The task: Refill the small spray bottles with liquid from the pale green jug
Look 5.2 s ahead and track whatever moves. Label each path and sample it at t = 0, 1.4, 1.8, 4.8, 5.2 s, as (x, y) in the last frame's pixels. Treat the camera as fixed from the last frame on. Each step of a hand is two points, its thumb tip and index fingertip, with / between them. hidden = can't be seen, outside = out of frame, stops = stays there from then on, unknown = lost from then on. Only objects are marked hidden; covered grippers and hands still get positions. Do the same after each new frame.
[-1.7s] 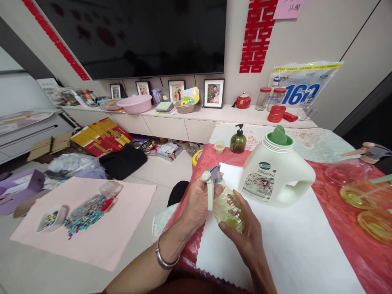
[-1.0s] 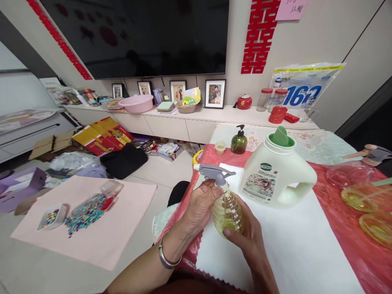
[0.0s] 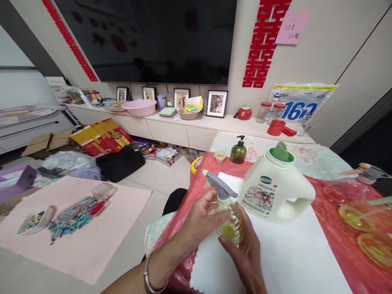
yellow ribbed spray bottle with grey trigger head: (229, 219) (238, 157) (238, 157) (234, 160) (234, 160)
clear yellow spray bottle body: (376, 248) (376, 248) (376, 248) (234, 273) (278, 246)
grey and cream spray head with tube: (383, 201) (383, 201) (383, 201) (263, 248) (245, 213)
left hand: (234, 215)/(229, 197) (246, 162)/(239, 155) (245, 166)/(237, 156) (242, 268)/(254, 259) (229, 230)/(232, 214)

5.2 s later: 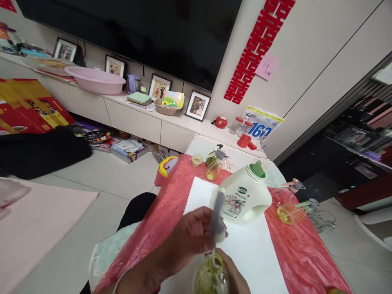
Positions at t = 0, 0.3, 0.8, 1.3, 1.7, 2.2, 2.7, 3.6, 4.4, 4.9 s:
clear yellow spray bottle body: (250, 248) (272, 227) (303, 198) (289, 177) (287, 173) (287, 170) (287, 167) (286, 161) (285, 157) (286, 164)
grey and cream spray head with tube: (217, 219) (191, 182) (200, 205) stops
left hand: (219, 244)/(218, 226) (192, 191)/(194, 189) (204, 214)/(205, 209) stops

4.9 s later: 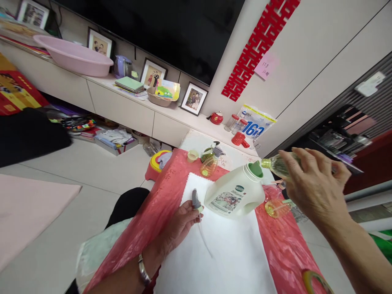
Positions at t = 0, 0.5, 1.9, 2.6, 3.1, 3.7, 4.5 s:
clear yellow spray bottle body: (281, 165) (247, 241) (211, 253) (209, 255) stops
grey and cream spray head with tube: (196, 200) (174, 187) (197, 206) (196, 205) (198, 208) stops
left hand: (201, 209)/(200, 206) (179, 193)/(177, 190) (202, 224)/(201, 211) (200, 220)/(200, 210) (202, 225)/(202, 216) (204, 229)/(205, 219) (206, 226)/(204, 217)
right hand: (294, 168)/(285, 154) (244, 248)/(247, 222) (206, 258)/(218, 228) (202, 265)/(213, 232) (203, 265)/(214, 234) (203, 264)/(216, 234) (199, 264)/(214, 234)

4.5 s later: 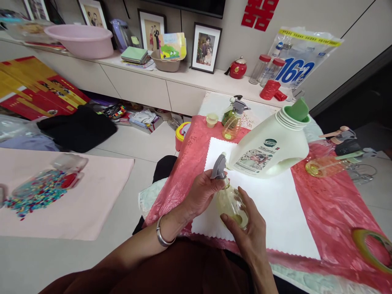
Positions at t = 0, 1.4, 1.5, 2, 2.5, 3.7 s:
clear yellow spray bottle body: (232, 207) (225, 213) stops
grey and cream spray head with tube: (219, 168) (227, 170) (228, 170) (225, 169) (223, 170) (222, 168)
right hand: (225, 212)/(239, 189) (230, 216)/(229, 191) (232, 218)/(229, 192) (233, 213)/(226, 192) (236, 213)/(223, 196) (239, 210)/(226, 198)

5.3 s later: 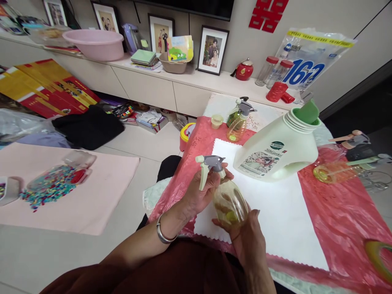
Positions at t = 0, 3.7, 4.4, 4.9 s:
clear yellow spray bottle body: (230, 204) (255, 120) stops
grey and cream spray head with tube: (213, 163) (265, 107) stops
yellow ribbed spray bottle body: (328, 172) (328, 172) (326, 184) (323, 197)
grey and green spray head with tube: (377, 159) (377, 159) outside outside
left hand: (222, 175)/(225, 166) (228, 156)/(228, 151) (228, 157)/(229, 151) (231, 160)/(228, 156)
right hand: (248, 206)/(234, 190) (330, 180)/(339, 185) unknown

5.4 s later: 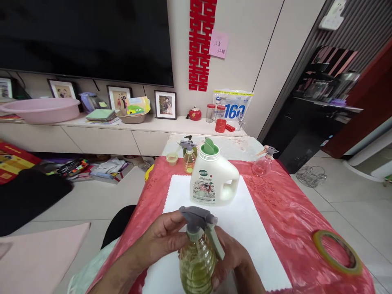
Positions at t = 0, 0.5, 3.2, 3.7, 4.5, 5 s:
yellow ribbed spray bottle body: (197, 264) (193, 263) hidden (269, 184) (242, 148) (239, 146)
grey and green spray head with tube: (198, 219) (184, 217) (151, 195) (163, 199) (160, 197) (158, 196)
left hand: (189, 236)/(202, 220) (196, 247)/(197, 222) (166, 202)/(172, 192) (176, 207)/(180, 199) stops

